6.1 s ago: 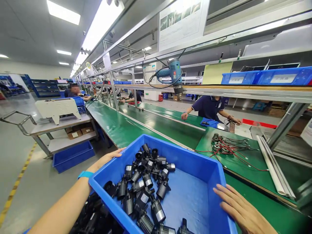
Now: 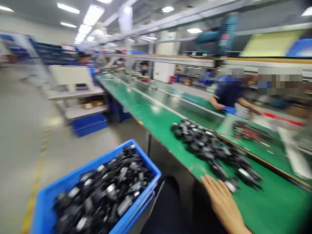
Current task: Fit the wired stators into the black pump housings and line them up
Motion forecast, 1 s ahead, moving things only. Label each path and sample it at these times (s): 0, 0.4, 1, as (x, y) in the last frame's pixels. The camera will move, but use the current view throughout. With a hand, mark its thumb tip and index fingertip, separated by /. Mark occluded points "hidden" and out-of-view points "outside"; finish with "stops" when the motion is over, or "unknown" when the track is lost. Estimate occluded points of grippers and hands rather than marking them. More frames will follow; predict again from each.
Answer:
pile of black pump housings: (210, 148) (210, 148) (209, 140)
right hand: (215, 196)/(202, 182) (259, 189)/(262, 171) (256, 159)/(251, 151)

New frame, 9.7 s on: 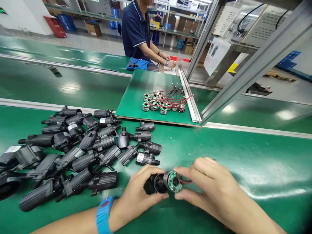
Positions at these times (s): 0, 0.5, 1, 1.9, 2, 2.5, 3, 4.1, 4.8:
black pump housing: (158, 183) (155, 181) (155, 183) (167, 183) (181, 167) (210, 144) (215, 144) stops
black pump housing: (146, 159) (146, 159) (146, 159) (146, 159) (147, 160) (159, 182) (150, 187) (147, 185) (148, 181)
stator with red wire: (173, 181) (161, 180) (156, 185) hidden hidden hidden hidden hidden hidden
stator with red wire: hidden hidden hidden hidden hidden hidden hidden (156, 183) (150, 180)
left hand: (165, 193)/(164, 173) (163, 191)/(157, 165) (157, 195)/(163, 190) (154, 177)/(157, 167) (147, 164)/(149, 154) (156, 192)/(157, 178) (154, 194)/(158, 172) (159, 196)/(154, 163) (152, 189)/(158, 184)
right hand: (180, 195)/(177, 175) (159, 199)/(167, 176) (160, 201)/(160, 184) (179, 188)/(175, 173) (186, 179)/(187, 169) (198, 150)/(204, 141) (149, 108)/(143, 101) (153, 201)/(155, 173) (150, 199)/(153, 179)

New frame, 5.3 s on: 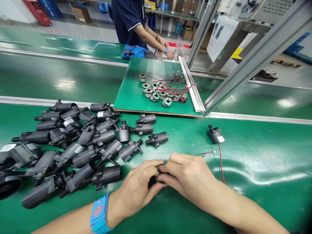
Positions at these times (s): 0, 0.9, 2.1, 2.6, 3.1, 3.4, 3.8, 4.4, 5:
black pump housing: (158, 174) (160, 187) hidden (231, 136) stops
black pump housing: (157, 139) (165, 140) (148, 168) (155, 167) (156, 174) (157, 175) (155, 174) (161, 172) (168, 176)
stator with red wire: (167, 102) (167, 102) (167, 101) (166, 124) (165, 174) (162, 173) (155, 173) hidden hidden
left hand: (160, 183)/(160, 175) (161, 148)/(167, 146) (156, 177)/(156, 160) (161, 176)/(158, 157) (168, 186)/(163, 160) (167, 187)/(160, 164) (159, 180)/(165, 178) (163, 178)/(161, 171) (161, 174)/(167, 167)
right hand: (160, 175)/(165, 174) (173, 192)/(165, 173) (176, 110)/(171, 100) (169, 129)/(167, 117) (163, 193)/(167, 168) (156, 198)/(170, 169) (158, 184)/(158, 168) (164, 172)/(170, 175) (170, 180)/(166, 170)

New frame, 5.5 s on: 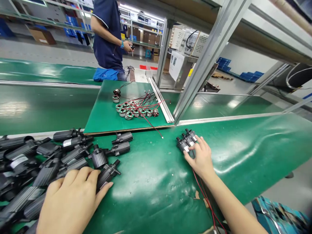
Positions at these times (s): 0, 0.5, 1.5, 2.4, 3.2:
black pump housing: (182, 145) (186, 138) hidden (179, 139) (179, 139)
black pump housing: (108, 174) (119, 180) (134, 183) (145, 204) (140, 198)
stator with red wire: hidden hidden (151, 127) (142, 189) (139, 188)
left hand: (110, 182)/(102, 178) (121, 184)/(117, 169) (136, 190)/(132, 169) (148, 207)/(149, 183) (143, 202)/(133, 178)
right hand: (186, 151)/(190, 150) (185, 137)/(188, 137) (151, 133)/(151, 126) (149, 209)/(136, 181) (146, 195)/(133, 181)

